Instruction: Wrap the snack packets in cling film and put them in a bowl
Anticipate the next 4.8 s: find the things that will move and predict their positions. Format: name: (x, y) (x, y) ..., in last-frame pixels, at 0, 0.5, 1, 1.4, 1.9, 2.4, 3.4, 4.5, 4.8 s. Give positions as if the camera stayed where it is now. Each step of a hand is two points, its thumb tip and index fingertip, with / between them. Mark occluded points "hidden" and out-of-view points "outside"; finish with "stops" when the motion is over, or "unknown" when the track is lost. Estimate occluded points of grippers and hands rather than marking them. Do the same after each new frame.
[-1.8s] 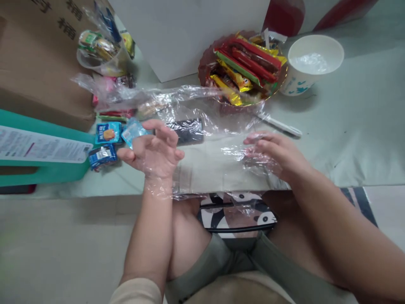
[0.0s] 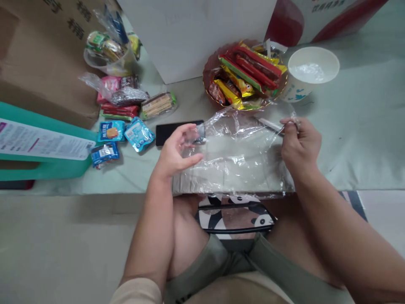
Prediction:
clear cling film sheet: (239, 154) (238, 155) (242, 154) (242, 152) (237, 148) (235, 142) (235, 153) (221, 164) (219, 165)
left hand: (199, 150)/(194, 128) (197, 144)/(193, 132) (196, 136)/(189, 133) (192, 136)/(187, 136) (189, 129)/(185, 130) (193, 134)/(190, 129) (195, 137)/(190, 141) (163, 139)/(162, 146) (183, 162)/(173, 159)

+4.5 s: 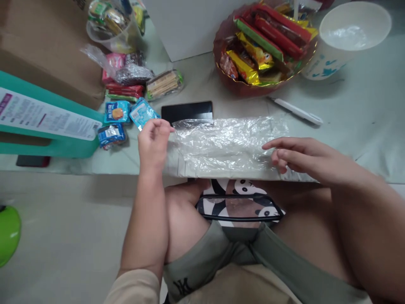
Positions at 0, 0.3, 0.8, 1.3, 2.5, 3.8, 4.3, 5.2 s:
clear cling film sheet: (228, 146) (226, 148) (224, 147) (227, 148) (221, 155) (237, 144) (242, 143) (243, 148)
left hand: (167, 117)/(166, 125) (187, 145)/(177, 141) (182, 143)/(175, 136) (181, 141)/(171, 130) (175, 154)/(172, 150) (196, 135)/(188, 134) (202, 149)/(206, 142) (225, 164)/(227, 150)
right hand: (270, 151)/(262, 153) (268, 153)/(260, 151) (264, 154)/(258, 152) (272, 151)/(263, 150) (245, 156)/(235, 138) (235, 180)/(229, 152) (244, 168)/(243, 170) (261, 154)/(266, 158)

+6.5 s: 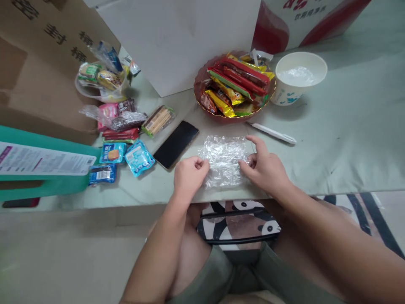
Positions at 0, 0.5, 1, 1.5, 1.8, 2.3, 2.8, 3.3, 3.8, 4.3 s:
clear cling film sheet: (224, 161) (223, 158) (235, 158) (229, 157) (229, 157) (221, 155) (213, 198) (229, 172) (227, 164) (232, 175)
left hand: (206, 162)/(203, 171) (202, 156)/(195, 166) (227, 179)/(222, 152) (222, 162)/(220, 159) (218, 159)/(213, 151) (209, 156)/(207, 145) (196, 146)/(207, 151) (230, 156)/(222, 159) (221, 156)/(218, 158) (216, 165)/(220, 167)
right hand: (241, 161)/(245, 138) (219, 199)/(212, 176) (235, 178)/(231, 175) (239, 166)/(236, 156) (243, 158)/(242, 143) (219, 187)/(216, 162) (222, 195)/(221, 199) (233, 166)/(234, 168) (231, 162)/(231, 162) (253, 149)/(243, 164)

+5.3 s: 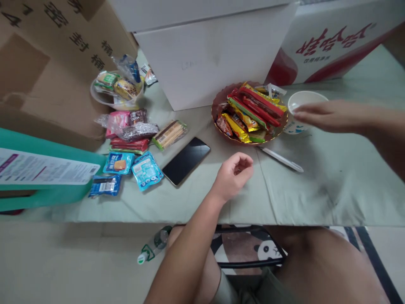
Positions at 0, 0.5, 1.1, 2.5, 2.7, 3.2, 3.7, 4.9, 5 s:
clear cling film wrapper: (170, 134) (170, 134) (170, 134) (239, 172) (230, 165) (232, 165) (213, 155) (246, 167) (250, 168)
green-edged wafer packets: (170, 134) (170, 134) (170, 134) (237, 170) (228, 164) (231, 165) (211, 156) (243, 169) (243, 169)
white utility knife: (282, 160) (282, 160) (282, 160) (276, 156) (276, 159) (253, 169) (272, 170) (295, 166) (295, 166)
left hand: (256, 170)/(251, 165) (254, 170)/(250, 169) (229, 167)/(226, 173) (242, 170)/(231, 162) (234, 164)/(223, 156) (227, 161)/(222, 157) (203, 155)/(197, 154) (208, 159)/(208, 163) (219, 162)/(215, 157)
right hand: (299, 105)/(302, 108) (276, 111)/(289, 113) (207, 113)/(204, 111) (274, 164)/(276, 157) (277, 166)/(276, 163) (257, 178)/(251, 170) (273, 182)/(266, 176) (301, 175)/(296, 173) (303, 172)/(295, 168)

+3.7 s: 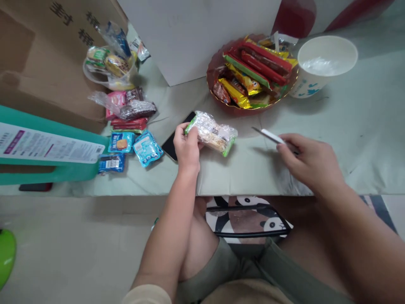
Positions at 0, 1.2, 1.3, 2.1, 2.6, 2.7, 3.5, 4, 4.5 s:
clear cling film wrapper: (214, 133) (249, 142) (252, 143) (247, 137) (246, 137) (246, 137) (237, 162) (244, 167) (248, 165)
green-edged wafer packets: (212, 133) (246, 145) (246, 145) (246, 144) (247, 144) (247, 144) (242, 143) (250, 145) (268, 132)
white utility knife: (274, 138) (294, 122) stops
left hand: (198, 126)/(193, 127) (205, 132)/(205, 136) (216, 134)/(211, 129) (213, 130)/(208, 131) (220, 141)/(222, 128) (218, 143)/(220, 140) (207, 151)/(199, 157) (215, 151)/(208, 157) (206, 139)/(204, 141)
right hand: (275, 152)/(269, 147) (309, 142)/(302, 140) (311, 138)/(302, 134) (295, 130)/(284, 128) (277, 141)/(272, 137) (282, 141)/(279, 142) (248, 154)/(245, 138) (251, 161)/(246, 142) (261, 143)/(260, 140)

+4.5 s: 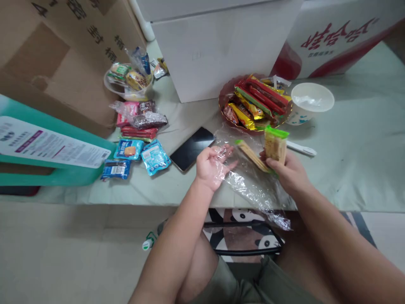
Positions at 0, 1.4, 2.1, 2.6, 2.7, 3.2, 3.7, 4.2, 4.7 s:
clear cling film wrapper: (250, 179) (256, 174) (254, 179) (251, 181) (253, 181) (250, 177) (239, 171) (253, 168) (263, 181)
green-edged wafer packets: (269, 150) (250, 92) (240, 105) (233, 97) (235, 100) (245, 104) stops
left hand: (218, 153)/(216, 154) (228, 160)/(221, 166) (233, 164)/(224, 168) (230, 165)/(223, 169) (230, 165)/(223, 169) (224, 163)/(217, 168) (207, 154)/(198, 162) (222, 158)/(214, 161) (222, 172)/(215, 164)
right hand: (265, 160)/(263, 157) (249, 91)/(261, 98) (234, 98)/(235, 80) (233, 111)/(226, 104) (235, 112)/(226, 104) (274, 116)/(273, 110) (264, 149)/(262, 149) (284, 145)/(283, 148) (304, 164)/(302, 156)

